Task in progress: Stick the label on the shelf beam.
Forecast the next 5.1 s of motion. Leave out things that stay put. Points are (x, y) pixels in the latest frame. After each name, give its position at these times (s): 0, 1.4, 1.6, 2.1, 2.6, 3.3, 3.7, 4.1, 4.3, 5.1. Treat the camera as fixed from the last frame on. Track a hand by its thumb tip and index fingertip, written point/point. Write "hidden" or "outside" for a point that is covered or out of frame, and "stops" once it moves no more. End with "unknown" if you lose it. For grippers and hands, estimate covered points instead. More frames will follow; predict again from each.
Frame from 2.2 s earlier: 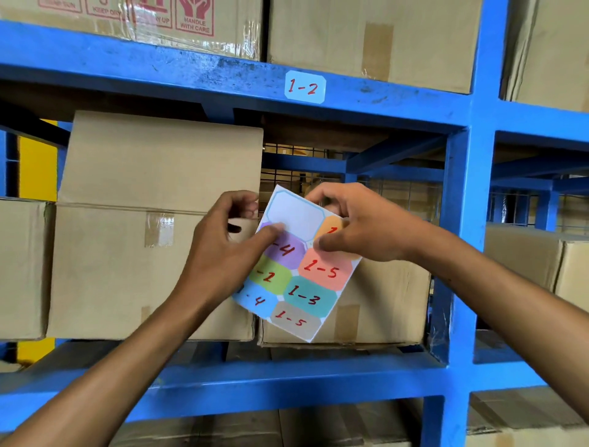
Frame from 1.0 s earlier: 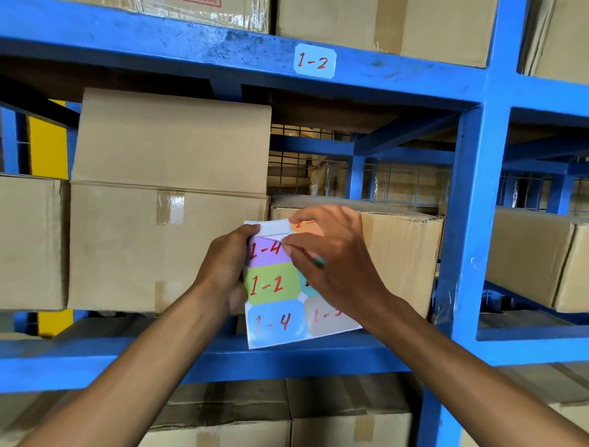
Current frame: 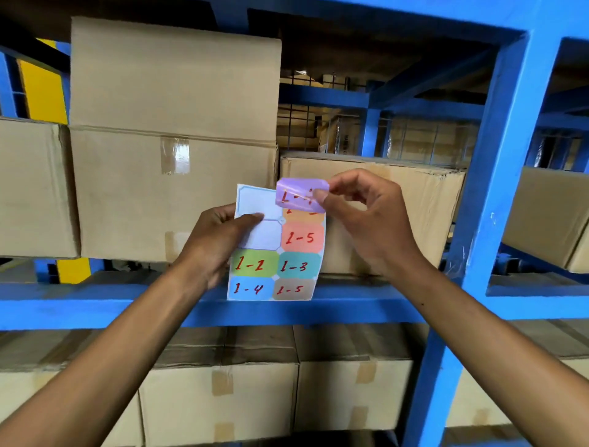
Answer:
label sheet: (278, 243) (232, 403) (233, 400) (234, 399) (233, 400) (232, 399) (231, 400) (228, 402) (224, 402) (221, 414)
purple 1-4 label: (302, 195) (303, 315) (302, 314) (301, 312) stops
orange 1-3 label: (304, 215) (264, 417) (266, 417) (266, 415) (263, 414) (262, 413) (261, 413) (254, 417) (250, 416) (248, 435)
pink 1-5 label: (302, 237) (235, 421) (237, 422) (238, 419) (235, 420) (235, 419) (234, 420) (228, 423) (223, 423) (222, 441)
left hand: (260, 218)/(271, 214) (280, 330)/(288, 296) (281, 328)/(287, 295) (282, 329)/(285, 293) (282, 332)/(286, 293) (280, 334)/(283, 294) (279, 335)/(284, 295) (277, 338)/(282, 299) (271, 344)/(281, 303) (270, 355)/(282, 313)
right hand: (319, 193)/(323, 194) (319, 315)/(317, 307) (318, 313)/(316, 306) (318, 311)/(315, 304) (317, 310)/(316, 305) (316, 304)/(317, 305) (315, 305)/(317, 305) (327, 307)/(331, 317) (323, 311)/(331, 312) (308, 317)/(319, 291)

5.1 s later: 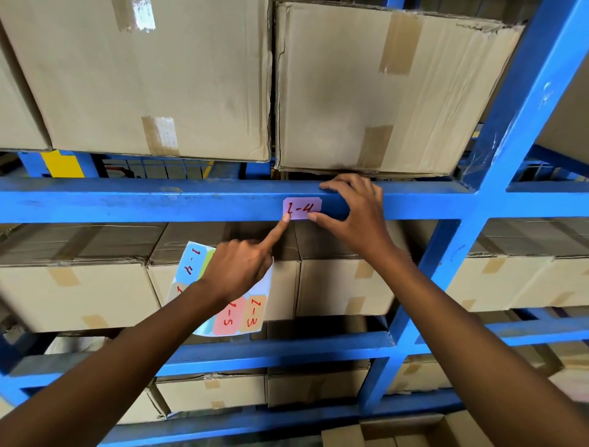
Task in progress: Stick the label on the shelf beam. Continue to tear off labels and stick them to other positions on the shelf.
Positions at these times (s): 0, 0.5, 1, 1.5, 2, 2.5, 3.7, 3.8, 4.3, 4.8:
label sheet: (226, 297) (366, 309) outside outside outside outside outside outside outside outside
orange 1-3 label: (253, 313) (402, 313) outside outside outside hidden outside outside outside outside
pink 1-5 label: (228, 317) (372, 327) outside outside outside hidden outside outside outside outside
left hand: (272, 248)/(282, 207) (372, 237)/(369, 228) (585, 219)/(566, 230) outside outside outside outside outside outside outside
right hand: (310, 212)/(323, 186) (420, 254)/(417, 260) outside outside outside outside outside outside outside outside

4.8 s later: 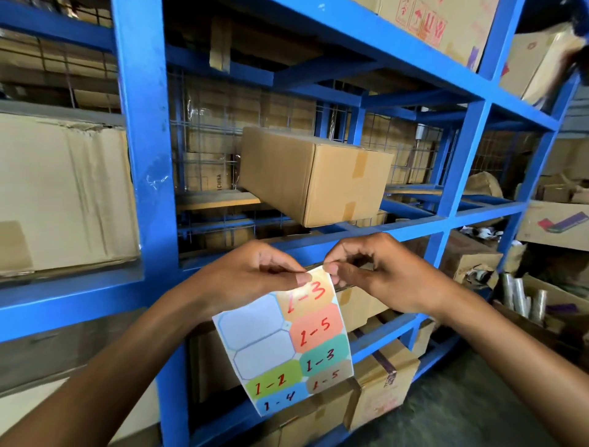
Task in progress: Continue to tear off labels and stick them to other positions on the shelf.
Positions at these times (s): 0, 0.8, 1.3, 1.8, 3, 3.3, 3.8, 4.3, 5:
label sheet: (287, 339) (278, 318) (298, 304) (354, 246) (361, 235) (358, 201) (333, 121) (278, 100) (268, 98)
orange 1-3 label: (305, 295) (286, 270) (303, 261) (357, 228) (397, 188) (401, 141) (390, 38) (342, 6) (339, 8)
pink 1-5 label: (316, 330) (301, 301) (317, 287) (360, 245) (363, 220) (363, 188) (347, 108) (296, 88) (289, 87)
left hand: (311, 281)/(317, 289) (285, 271)/(295, 233) (298, 263)/(312, 246) (336, 244)/(348, 224) (347, 218)/(357, 204) (357, 165)/(365, 161) (365, 61)/(364, 50) (313, 33)/outside (303, 37)/outside
right hand: (330, 266)/(324, 276) (305, 255)/(298, 245) (316, 253)/(313, 249) (369, 222)/(368, 220) (396, 184)/(404, 179) (400, 140)/(411, 133) (386, 38)/(404, 31) (343, 8)/outside (340, 11)/(353, 1)

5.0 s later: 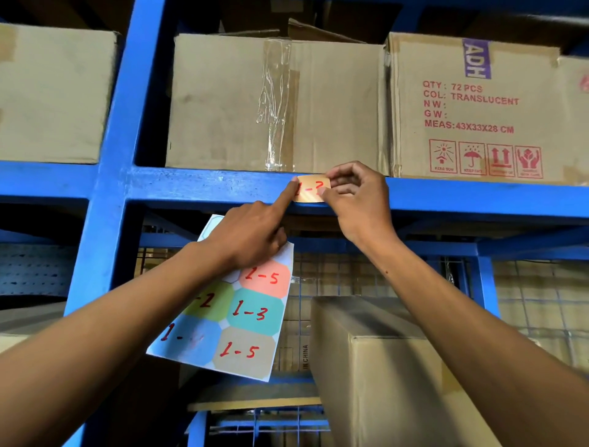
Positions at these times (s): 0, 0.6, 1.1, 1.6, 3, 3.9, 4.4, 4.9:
label sheet: (230, 297) (222, 298) (217, 296) (212, 306) outside outside hidden hidden
pink 1-5 label: (265, 277) (258, 280) (253, 282) (247, 291) (260, 423) outside hidden hidden
left hand: (281, 223)/(296, 167) (273, 228)/(294, 171) (262, 228)/(295, 171) (262, 238)/(297, 179) (243, 299)/(244, 257) outside unknown
right hand: (318, 189)/(326, 177) (320, 189)/(326, 177) (322, 190)/(327, 180) (325, 201)/(316, 173) outside/(279, 392) outside unknown

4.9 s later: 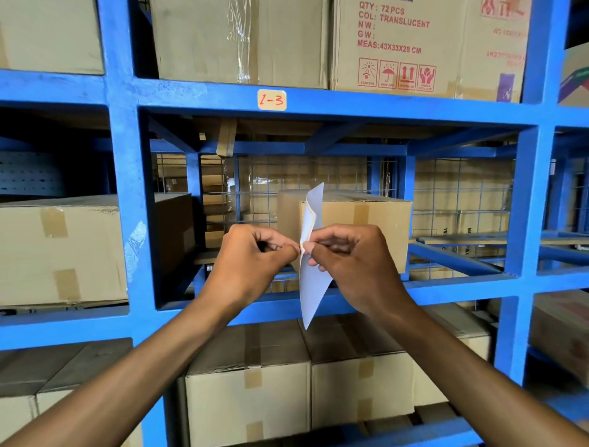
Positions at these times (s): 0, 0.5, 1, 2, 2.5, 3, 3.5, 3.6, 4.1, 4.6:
label sheet: (311, 254) (305, 239) (307, 238) (315, 245) (315, 249) (321, 281) (302, 312) (298, 316) (284, 337) (258, 363)
pink 1-5 label: hidden hidden (301, 235) hidden hidden (324, 262) (308, 285) (304, 287) (285, 316) (309, 298)
left hand: (294, 245)/(301, 249) (300, 243)/(304, 246) (306, 250)/(310, 254) (315, 253)/(316, 260) (315, 258)/(315, 270) (297, 245)/(302, 248) (306, 235)/(294, 255) (304, 238)/(293, 257) (280, 274)/(274, 289) (275, 301)/(272, 306)
right hand: (308, 243)/(302, 239) (308, 242)/(303, 236) (313, 247)/(307, 241) (316, 252)/(312, 245) (318, 258)/(314, 254) (336, 242)/(332, 239) (323, 273)/(320, 263) (320, 281)/(319, 268) (301, 306)/(305, 308) (317, 300)/(322, 295)

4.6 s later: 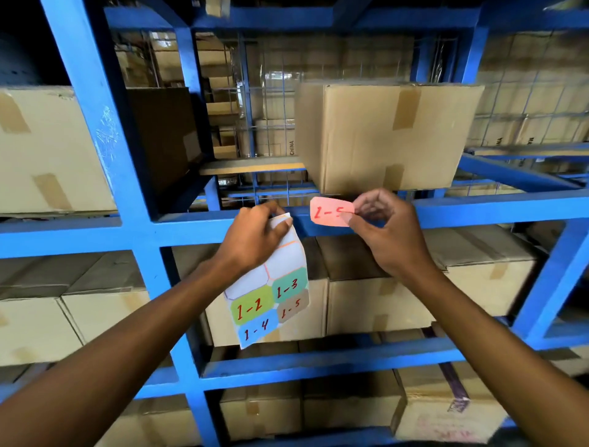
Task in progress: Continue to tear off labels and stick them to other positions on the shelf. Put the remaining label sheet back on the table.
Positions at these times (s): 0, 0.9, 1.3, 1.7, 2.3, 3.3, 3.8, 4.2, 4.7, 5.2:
label sheet: (269, 284) (257, 278) (257, 274) (260, 279) (262, 280) (258, 282) (256, 280) (284, 324) (356, 420) hidden
pink 1-5 label: (332, 212) (312, 227) (312, 227) (311, 227) (311, 228) (311, 227) (311, 226) (311, 226) (311, 226) hidden
left hand: (289, 215)/(285, 221) (294, 225)/(283, 192) (295, 216)/(283, 196) (300, 218)/(282, 203) (299, 218)/(283, 206) (301, 229)/(280, 200) (300, 227)/(282, 200) (333, 255)/(322, 232) (335, 343)/(335, 323) unknown
right hand: (342, 215)/(350, 208) (322, 227)/(322, 224) (321, 227)/(323, 224) (321, 227)/(322, 224) (321, 223)/(323, 221) (322, 234)/(334, 202) (324, 225)/(330, 204) (318, 308)/(317, 301) outside unknown

